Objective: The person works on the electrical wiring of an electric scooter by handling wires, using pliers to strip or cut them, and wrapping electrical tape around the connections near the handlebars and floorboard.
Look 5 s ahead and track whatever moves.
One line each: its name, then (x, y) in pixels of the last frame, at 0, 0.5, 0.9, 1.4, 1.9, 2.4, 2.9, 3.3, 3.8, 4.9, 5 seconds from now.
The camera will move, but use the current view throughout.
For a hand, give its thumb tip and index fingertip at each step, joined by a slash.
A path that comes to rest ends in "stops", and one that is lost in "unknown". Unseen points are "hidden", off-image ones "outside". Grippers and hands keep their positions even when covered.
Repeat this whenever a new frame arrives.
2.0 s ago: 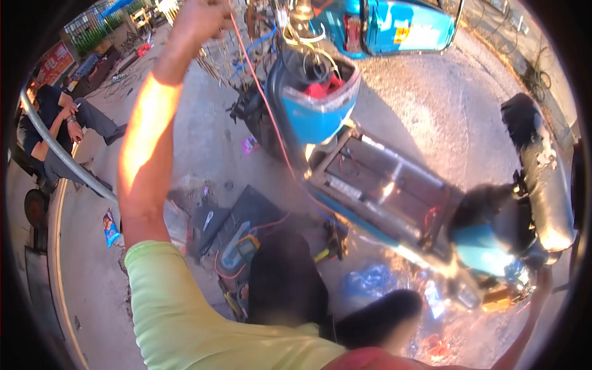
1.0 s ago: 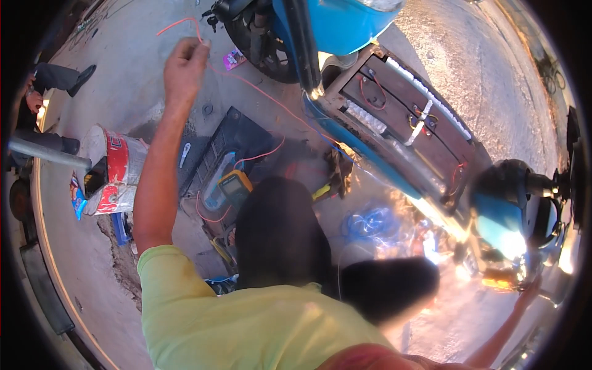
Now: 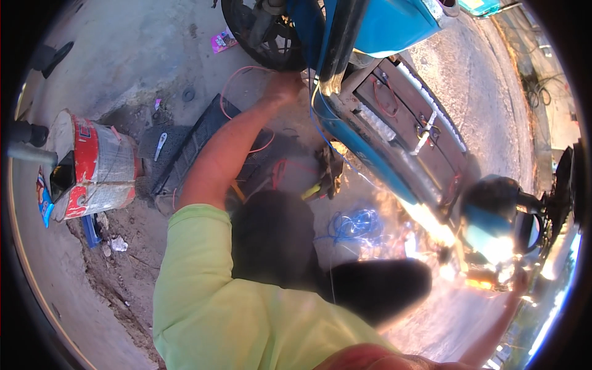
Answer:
long pink wire: (242, 70) (227, 72) (277, 51) outside hidden hidden hidden hidden hidden (244, 147) (244, 147)
left hand: (301, 84)/(301, 82) (281, 76)/(281, 72) (253, 50)/(251, 48) unknown
right hand: (521, 274)/(519, 271) (521, 270)/(519, 267) (518, 270)/(515, 270) (514, 269)/(512, 267) (511, 264)/(509, 264) (509, 263)/(508, 263) (509, 281)/(510, 279) (512, 264)/(512, 262) (509, 283)/(506, 282) (477, 286)/(478, 281) (477, 285)/(478, 280)

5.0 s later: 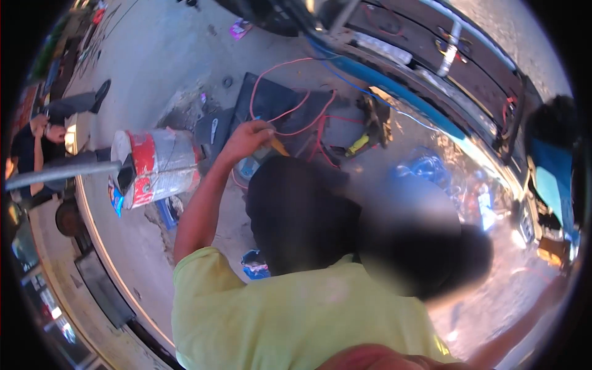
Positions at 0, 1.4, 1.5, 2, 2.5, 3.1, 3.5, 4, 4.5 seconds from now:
long pink wire: (282, 113) (282, 113) (282, 113) (282, 113) (282, 113) hidden (558, 268) (553, 275) (554, 275)
yellow-handled pliers: (258, 223) (258, 223) (258, 223) (257, 204) (234, 211) (523, 301) (539, 292) stops
left hand: (270, 132)/(273, 132) (250, 221)/(251, 218) (246, 228)/(247, 227) (273, 213)/(273, 213) (242, 212)/(239, 210) (508, 283)/(506, 278) (516, 296)/(521, 287) (526, 294)/(531, 284) (527, 287)/(532, 276)
right hand: (549, 262)/(551, 255) (565, 250)/(568, 237) (563, 268)/(568, 252) (558, 254)/(565, 238) (557, 268)/(555, 267) (558, 280)/(560, 269) (540, 299)/(540, 290) (537, 301)/(535, 293) (537, 302)/(535, 294)

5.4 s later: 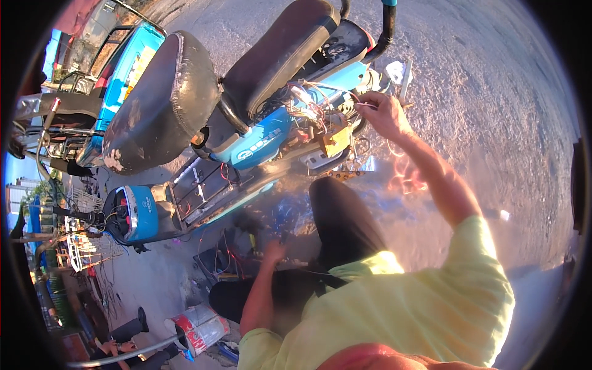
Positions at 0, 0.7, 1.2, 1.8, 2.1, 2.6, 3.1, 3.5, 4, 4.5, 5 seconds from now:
long pink wire: (338, 90) (353, 82) (362, 60) (202, 262) (191, 257) (203, 249) (208, 238) (195, 265) (205, 259) (214, 249) (193, 290)
left hand: (292, 242)/(285, 243) (300, 243)/(296, 240) (247, 225)/(247, 226) (202, 252)/(205, 254) (205, 242)/(206, 240) (221, 221)/(218, 217) (208, 237)/(208, 235) (178, 293)/(178, 293) (209, 256)/(206, 253) (207, 263)/(209, 267) (191, 318)/(193, 314)
right hand: (358, 107)/(360, 103) (406, 93)/(411, 90) (405, 51)/(404, 53) (355, 31)/(356, 29) (359, 19)/(360, 23) (350, 16)/(356, 21) (357, 18)/(358, 18) (330, 34)/(329, 33) (367, 16)/(366, 15) (365, 22)/(371, 27) (369, 18)/(374, 32)

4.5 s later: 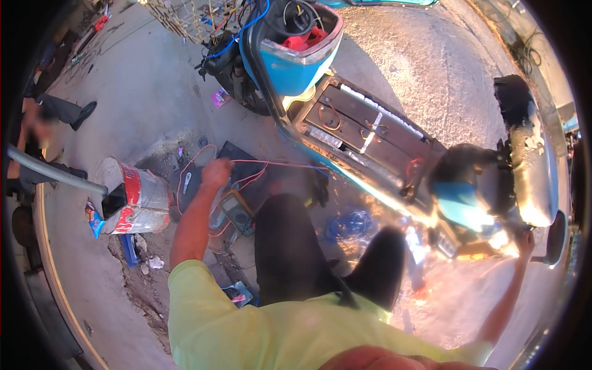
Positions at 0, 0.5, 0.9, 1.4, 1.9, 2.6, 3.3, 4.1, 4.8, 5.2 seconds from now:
long pink wire: (254, 162) (196, 178) (290, 246) (294, 257) (329, 238) (357, 214) (384, 224) (379, 212) (379, 208) (369, 195)
left hand: (231, 165)/(226, 168) (156, 204)/(162, 202) (339, 282)/(348, 270) (321, 278)/(320, 271) (280, 150)/(303, 154) (383, 233)/(385, 219) (378, 216)/(385, 209) (377, 205)/(380, 199) (371, 203)/(380, 192) (348, 161)/(355, 156)
right hand: (526, 229)/(523, 232) (529, 234)/(521, 237) (383, 242)/(362, 248) (424, 183)/(391, 177) (383, 264)/(360, 270) (412, 224)/(382, 211) (371, 236)/(372, 232) (383, 231)/(379, 222) (386, 224)/(380, 217) (390, 224)/(380, 216)

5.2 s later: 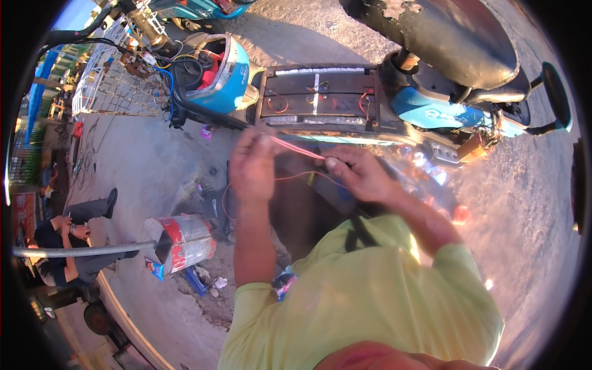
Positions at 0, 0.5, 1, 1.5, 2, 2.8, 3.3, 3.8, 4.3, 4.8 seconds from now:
long pink wire: (296, 149) (242, 174) (312, 169) (224, 142) (237, 165) (290, 167) (302, 159) (276, 168) (321, 182) (270, 189)
coil of pink wire: (460, 214) (460, 214) (460, 214) (460, 214) (460, 214) (429, 187) (412, 182) (388, 192) (361, 201) (346, 203)
left hand: (262, 136)/(266, 130) (90, 177)/(92, 172) (309, 176)/(306, 155) (77, 162)/(89, 157) (87, 192)/(95, 187) (319, 189)/(319, 182) (190, 142)/(195, 148) (153, 170)/(158, 173) (312, 181)/(313, 166) (330, 190)/(325, 189)
right hand: (330, 161)/(325, 159) (368, 183)/(361, 182) (326, 171)/(323, 173) (361, 155)/(354, 164) (383, 159)/(377, 164) (332, 184)/(330, 181) (384, 180)/(379, 179) (373, 173)/(370, 170) (339, 180)/(337, 188) (348, 191)/(338, 188)

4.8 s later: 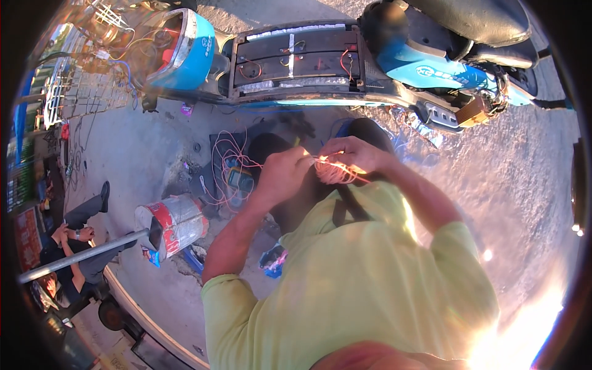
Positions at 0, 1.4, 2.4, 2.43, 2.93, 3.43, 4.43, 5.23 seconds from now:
long pink wire: (245, 165) (271, 161) (258, 184) (260, 185) (270, 195) (269, 194) (247, 194) (239, 190)
coil of pink wire: (333, 171) (350, 142) (329, 164) (327, 164) (329, 152) (316, 133) (322, 176) hidden
left hand: (310, 160)/(305, 159) (267, 162)/(268, 168) (316, 179)/(319, 183) (318, 180)/(321, 184) (338, 190)/(338, 192) (346, 187)/(345, 185) (330, 179)/(329, 162) (319, 167)/(316, 162)
right hand: (332, 159)/(321, 156) (372, 162)/(360, 151) (365, 174)/(363, 164) (359, 174)/(356, 170) (336, 149)/(328, 153) (338, 125)/(325, 141) (333, 167)/(332, 173) (349, 154)/(350, 159)

